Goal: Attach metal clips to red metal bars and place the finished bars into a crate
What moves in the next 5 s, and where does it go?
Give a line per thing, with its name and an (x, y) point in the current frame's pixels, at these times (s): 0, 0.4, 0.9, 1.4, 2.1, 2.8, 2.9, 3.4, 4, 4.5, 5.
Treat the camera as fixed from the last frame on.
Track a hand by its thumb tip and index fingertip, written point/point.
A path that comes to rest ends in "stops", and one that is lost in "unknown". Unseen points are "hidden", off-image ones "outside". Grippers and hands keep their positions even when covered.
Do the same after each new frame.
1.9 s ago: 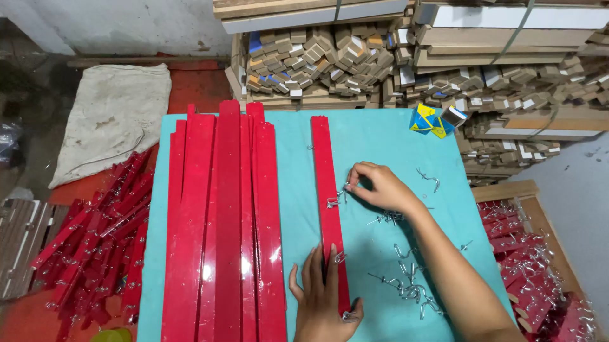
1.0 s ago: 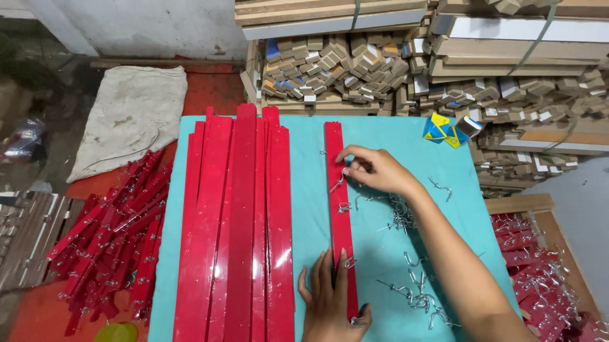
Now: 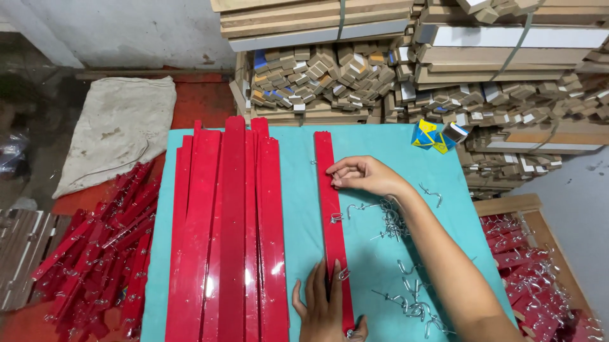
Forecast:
silver metal hook: (335, 181) (341, 176) (340, 167) (337, 167) (339, 167) (334, 173) stops
silver metal hook: (355, 208) (355, 208) (355, 208) (355, 208) (355, 208) (355, 208) (355, 208) (358, 164) (332, 132) stops
right hand: (337, 185)/(327, 173) (339, 168)/(338, 167) (340, 162)/(340, 164) (338, 162)/(338, 166) (340, 161)/(340, 166) (333, 170)/(333, 173) (335, 190)/(339, 176) (355, 169)/(358, 170) (333, 125)/(337, 136) (336, 125)/(339, 136) (331, 129)/(338, 141)

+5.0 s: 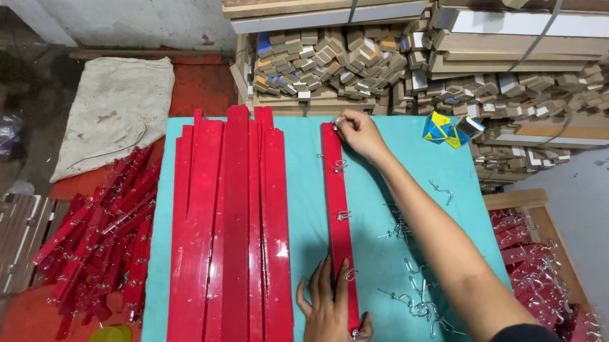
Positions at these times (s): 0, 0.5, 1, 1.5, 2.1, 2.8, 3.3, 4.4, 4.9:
red bar with metal hooks: (338, 224) (338, 224) (340, 225) (349, 230) (360, 239) (496, 262) outside outside outside
silver metal hook: (340, 166) (340, 166) (347, 165) (362, 168) (372, 175) (528, 212) outside hidden hidden
silver metal hook: (337, 124) (335, 127) (344, 125) (364, 126) (386, 126) (583, 170) outside hidden hidden
left hand: (370, 321)/(346, 261) (359, 327)/(345, 270) (354, 328)/(345, 268) (357, 330)/(351, 272) (353, 341)/(343, 284) outside/(459, 322) outside outside/(574, 334) outside/(576, 325)
right hand: (337, 118)/(345, 131) (334, 125)/(333, 133) (335, 89)/(342, 121) (377, 103)/(366, 106) (386, 152)/(394, 133) (505, 216)/(528, 197) outside (581, 315)/(568, 316) (581, 309)/(578, 305)

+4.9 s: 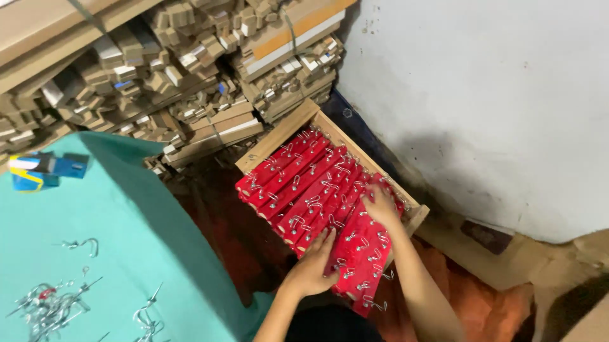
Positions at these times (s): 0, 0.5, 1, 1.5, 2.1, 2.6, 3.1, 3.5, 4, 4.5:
tiny metal screw eye: hidden hidden hidden hidden hidden hidden hidden (69, 260) outside outside
left hand: (338, 274)/(333, 230) (220, 289)/(222, 258) outside outside outside outside outside outside outside outside
right hand: (363, 194)/(366, 188) (214, 253)/(202, 247) outside outside outside (48, 280)/(53, 272) (99, 261)/(96, 252) (76, 257)/(69, 260) outside outside

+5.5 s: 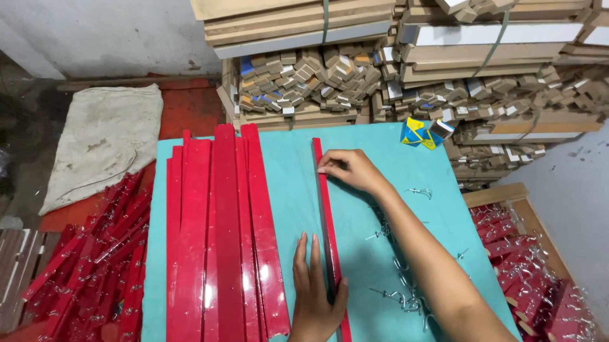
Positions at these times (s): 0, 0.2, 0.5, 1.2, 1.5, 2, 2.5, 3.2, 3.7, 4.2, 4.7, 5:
left hand: (343, 278)/(316, 238) (345, 282)/(323, 239) (343, 282)/(327, 241) (341, 283)/(327, 242) (342, 283)/(327, 242) (341, 283)/(328, 243) stops

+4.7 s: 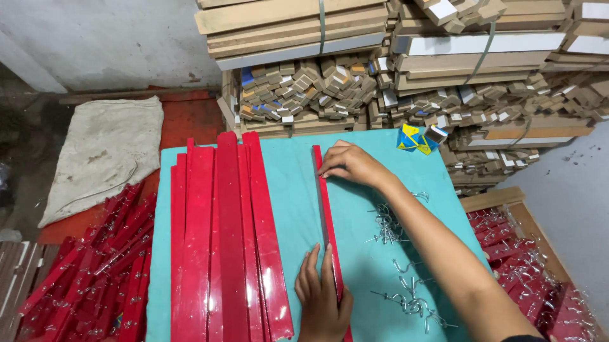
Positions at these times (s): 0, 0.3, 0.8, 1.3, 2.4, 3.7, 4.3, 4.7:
red bar: (331, 240) (328, 239) (328, 238) (327, 227) (331, 216) stops
tiny metal screw eye: hidden hidden hidden hidden (351, 266) (339, 269) (337, 271) (338, 274)
left hand: (345, 288)/(330, 249) (344, 288)/(329, 250) (344, 287)/(324, 250) (364, 333)/(338, 277) (363, 306)/(318, 255) (356, 307)/(329, 262) (353, 316)/(327, 263) (358, 307)/(327, 262)
right hand: (322, 178)/(318, 174) (317, 178)/(324, 172) (315, 171)/(323, 172) (401, 207)/(394, 206) (355, 269)/(350, 266) (343, 283)/(335, 264) (335, 271)/(350, 282) (341, 276)/(339, 272)

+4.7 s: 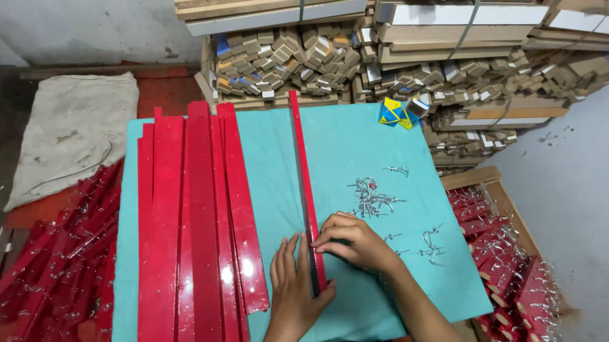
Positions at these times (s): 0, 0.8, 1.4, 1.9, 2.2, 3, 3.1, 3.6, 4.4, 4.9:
left hand: (335, 280)/(304, 236) (334, 281)/(303, 237) (333, 281)/(307, 235) (332, 277)/(306, 236) (326, 278)/(305, 238) (331, 279)/(305, 239) (323, 279)/(305, 240) stops
right hand: (317, 249)/(315, 245) (320, 249)/(313, 245) (316, 245)/(327, 254) (312, 247)/(326, 248) (311, 250)/(309, 243) (313, 241)/(322, 255) (313, 242)/(325, 252) (311, 246)/(317, 241) (316, 247)/(311, 244) (311, 243)/(326, 244)

